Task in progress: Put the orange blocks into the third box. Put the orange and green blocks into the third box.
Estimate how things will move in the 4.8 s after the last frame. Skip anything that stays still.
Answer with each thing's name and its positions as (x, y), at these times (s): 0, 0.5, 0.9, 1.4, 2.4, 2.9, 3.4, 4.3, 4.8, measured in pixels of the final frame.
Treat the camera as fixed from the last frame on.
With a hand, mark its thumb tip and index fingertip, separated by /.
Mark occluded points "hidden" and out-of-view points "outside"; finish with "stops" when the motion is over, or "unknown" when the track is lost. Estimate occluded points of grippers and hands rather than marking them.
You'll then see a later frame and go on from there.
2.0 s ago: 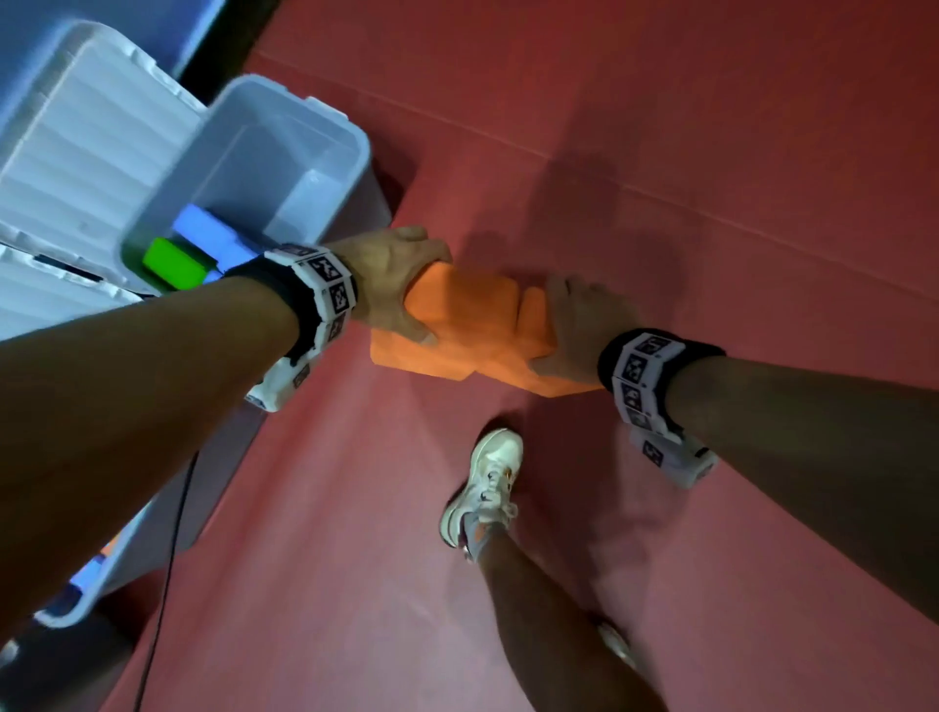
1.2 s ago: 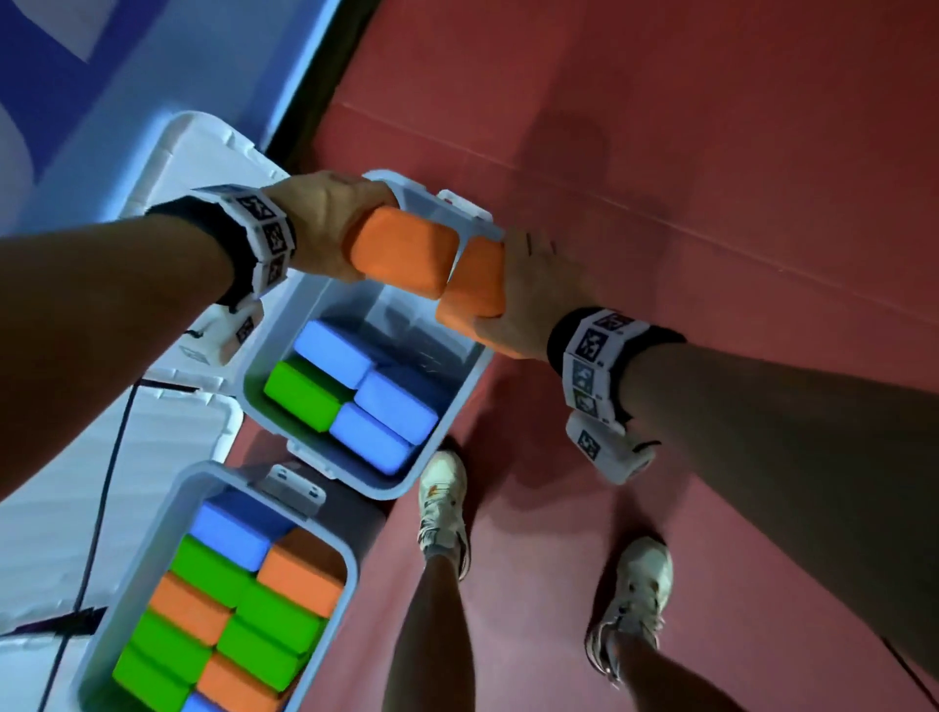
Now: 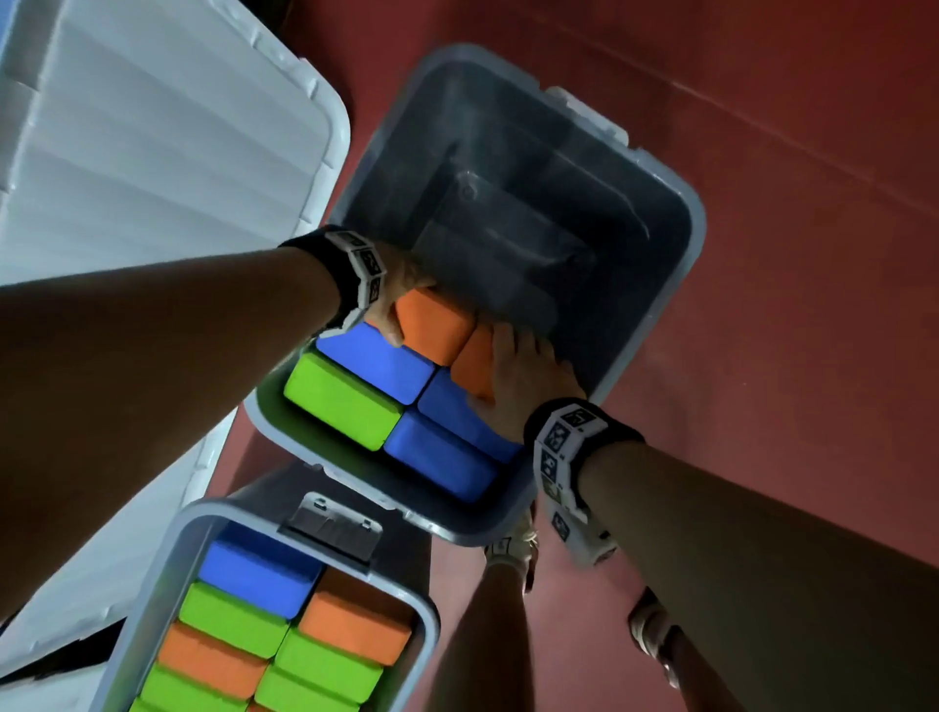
orange foam block: (478, 363) (471, 343) (488, 352) (740, 477) hidden hidden hidden hidden hidden
left hand: (404, 341)/(429, 270) (407, 323)/(437, 259) (468, 315)/(463, 301) (924, 408)/(918, 420) outside outside outside outside outside
right hand: (471, 400)/(502, 327) (452, 360)/(489, 321) (494, 356)/(509, 317) outside outside outside outside outside outside

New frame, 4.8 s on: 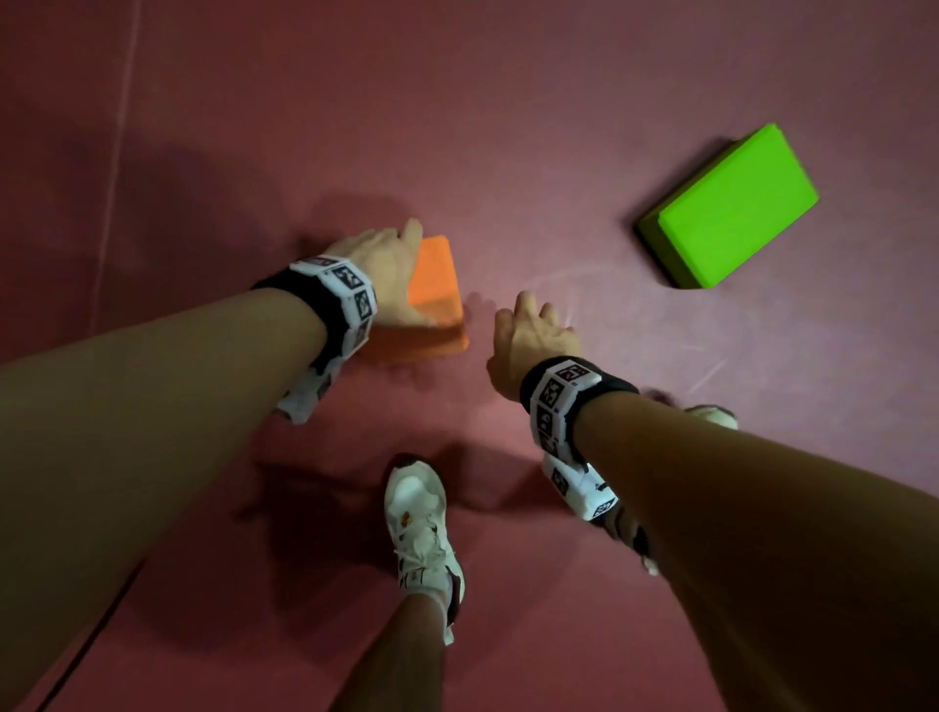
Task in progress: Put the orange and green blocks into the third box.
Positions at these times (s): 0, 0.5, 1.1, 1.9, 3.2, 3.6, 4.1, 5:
orange foam block: (415, 298) (532, 250) (555, 229) (544, 305) (279, 529) outside outside outside
green foam block: (729, 206) (729, 206) (730, 200) (638, 296) (405, 400) (167, 710) outside outside
left hand: (437, 327)/(405, 254) (591, 268)/(546, 214) (606, 232)/(570, 185) (596, 316)/(544, 269) (322, 530)/(221, 503) outside outside outside
right hand: (499, 347)/(505, 330) (680, 269)/(686, 193) (652, 267)/(663, 203) (633, 365)/(614, 280) (432, 471)/(376, 375) outside outside outside

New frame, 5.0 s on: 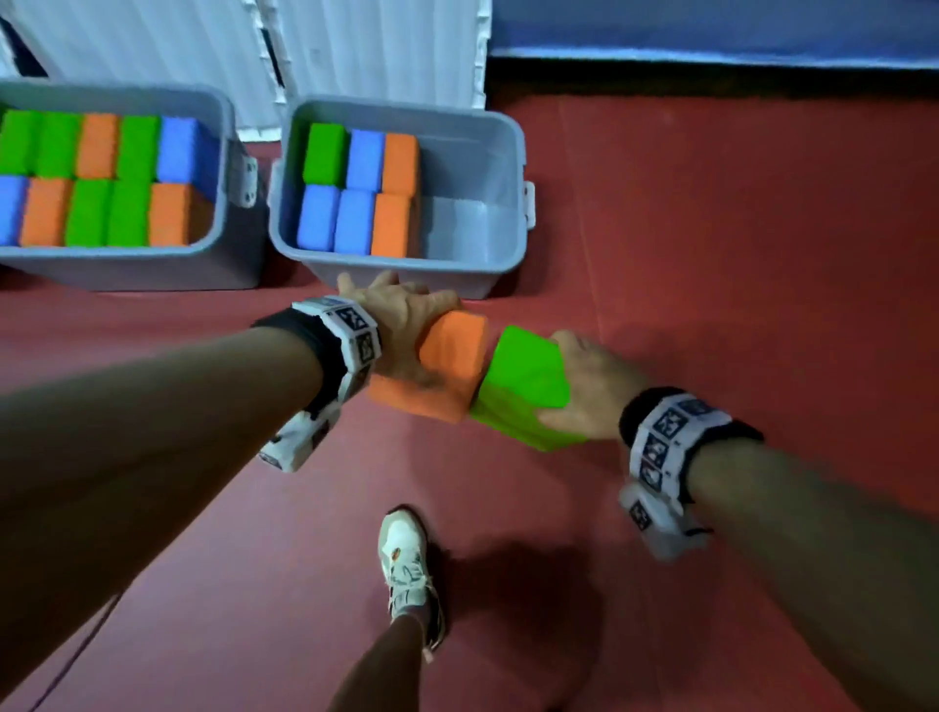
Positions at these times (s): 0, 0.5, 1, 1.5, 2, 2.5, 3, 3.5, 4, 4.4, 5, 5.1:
orange foam block: (436, 364) (395, 168) (445, 134) (417, 167) (431, 224) (432, 229) (428, 229) (428, 234) (434, 240) stops
green foam block: (528, 386) (461, 138) (466, 107) (434, 139) (434, 179) (436, 193) (437, 193) (434, 188) (443, 187) (442, 184) stops
left hand: (441, 395)/(452, 324) (410, 179)/(357, 157) (469, 131)/(413, 132) (436, 157)/(390, 166) (447, 211)/(407, 218) (443, 223)/(408, 220) (435, 222)/(410, 206) (441, 220)/(428, 223) (361, 164)/(345, 176) (369, 163)/(351, 169) (388, 165)/(343, 178) (393, 165)/(345, 178)
right hand: (532, 430)/(552, 366) (481, 139)/(441, 99) (489, 61)/(437, 62) (443, 92)/(406, 108) (444, 147)/(420, 155) (458, 170)/(427, 169) (459, 172)/(428, 168) (453, 169)/(429, 161) (428, 158)/(451, 161) (436, 171)/(459, 158) (432, 164)/(449, 179) (424, 168)/(435, 183)

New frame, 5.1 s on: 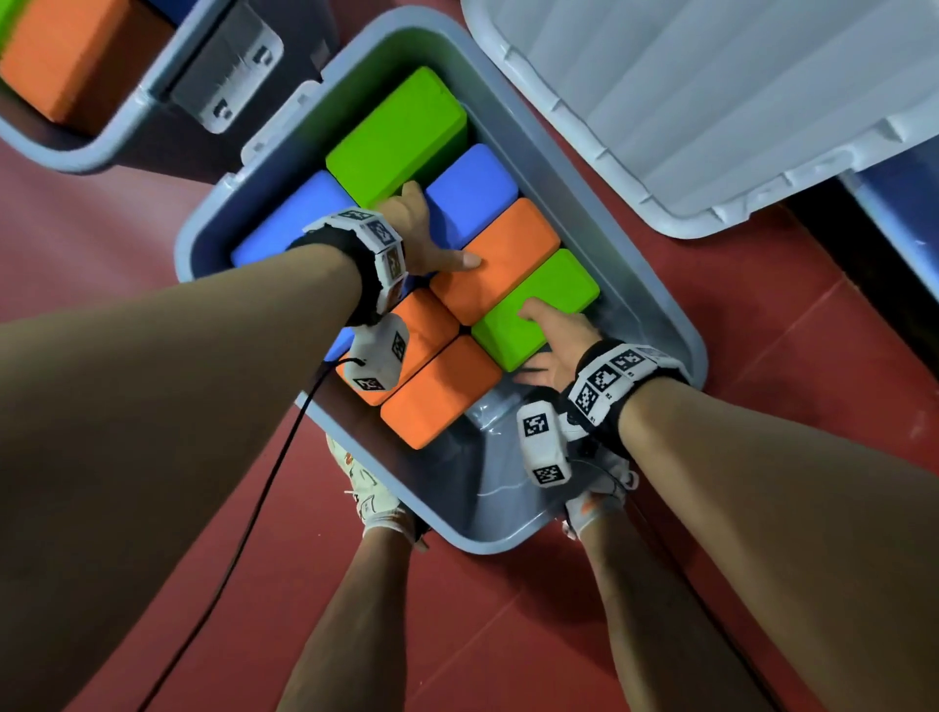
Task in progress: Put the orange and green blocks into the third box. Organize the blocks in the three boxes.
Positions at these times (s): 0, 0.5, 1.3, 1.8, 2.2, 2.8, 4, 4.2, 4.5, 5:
orange foam block: (440, 391) (440, 391) (440, 391) (440, 391) (438, 382) (434, 375) (426, 367) (426, 368) (427, 372) (432, 373)
green foam block: (534, 308) (539, 302) (527, 289) (525, 286) (526, 282) (514, 275) stops
left hand: (474, 260)/(405, 195) (465, 217)/(409, 187) (309, 118)/(293, 103) (306, 114)/(302, 113) (364, 214)/(322, 148) (322, 233)/(270, 190) (283, 184)/(248, 135) (268, 196)/(234, 101) (220, 190)/(203, 114) (80, 214)/(90, 182)
right hand: (510, 309)/(522, 316) (509, 296)/(524, 305) (500, 251)/(529, 297) (503, 254)/(531, 297) (456, 289)/(499, 326) (427, 318)/(495, 334) (419, 302)/(469, 333) (423, 308)/(471, 337) (417, 307)/(463, 348) (418, 330)/(419, 353)

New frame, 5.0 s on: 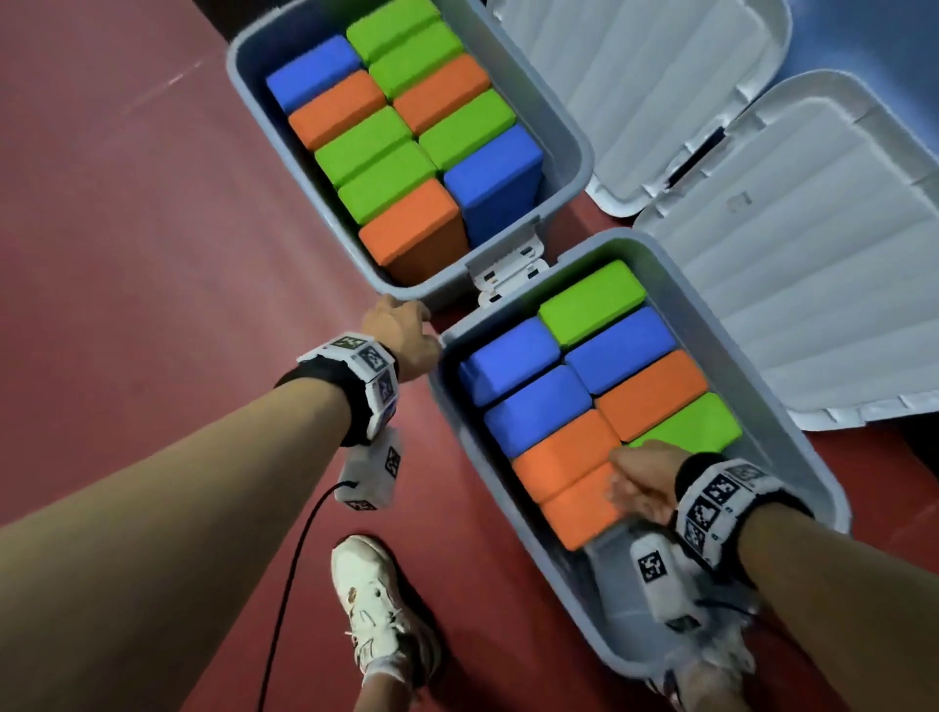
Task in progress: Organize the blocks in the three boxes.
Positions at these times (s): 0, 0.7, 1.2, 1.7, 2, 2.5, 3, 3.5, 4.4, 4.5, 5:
left hand: (427, 332)/(426, 310) (135, 159)/(160, 142) (247, 37)/(262, 21) (295, 68)/(304, 41) (315, 78)/(309, 52) (357, 69)/(353, 35) (349, 85)/(356, 30) (341, 35)/(346, 9) outside outside outside
right hand: (614, 460)/(615, 479) (392, 210)/(396, 228) (410, 179)/(428, 215) (405, 193)/(425, 256) (424, 199)/(443, 251) (427, 193)/(467, 235) (454, 200)/(486, 238) (445, 169)/(492, 204) outside outside outside

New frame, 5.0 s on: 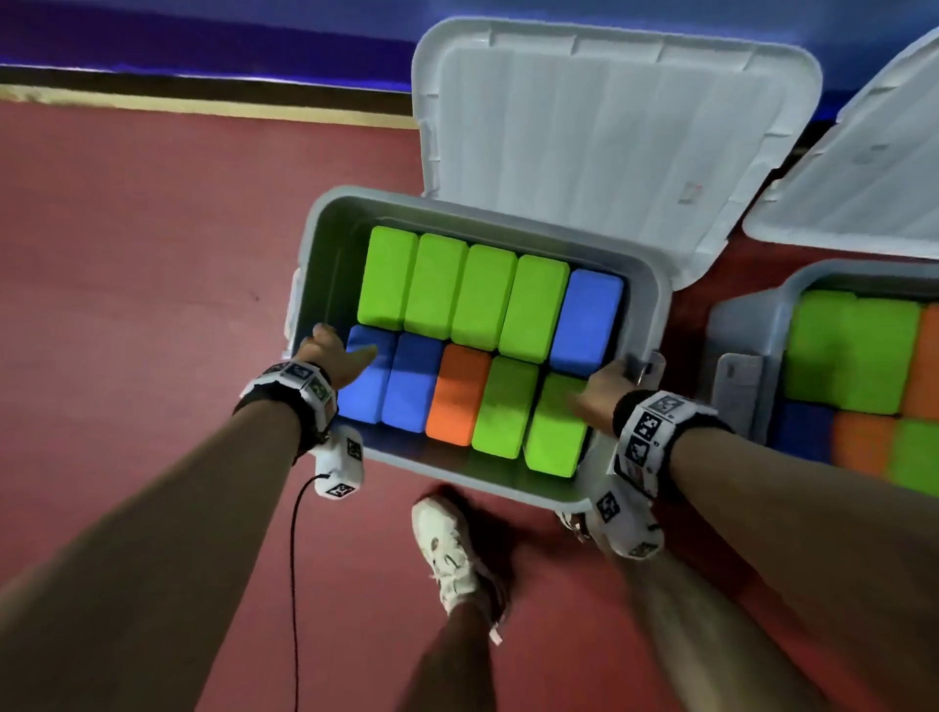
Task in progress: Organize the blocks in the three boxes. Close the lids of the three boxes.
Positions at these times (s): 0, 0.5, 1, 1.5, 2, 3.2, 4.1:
white plastic box lid: (605, 147) (605, 147) (605, 147) (605, 147) (567, 161) (510, 201) (496, 329)
left hand: (374, 352)/(322, 337) (379, 384)/(371, 366) (392, 378)/(392, 368) (393, 388)/(389, 378) (399, 122)/(389, 96) (350, 223)/(326, 165) (318, 460)/(342, 419)
right hand: (566, 389)/(622, 371) (529, 413)/(576, 422) (561, 411)/(603, 426) (563, 420)/(602, 434) (677, 121)/(714, 86) (627, 246)/(634, 200) (545, 530)/(545, 495)

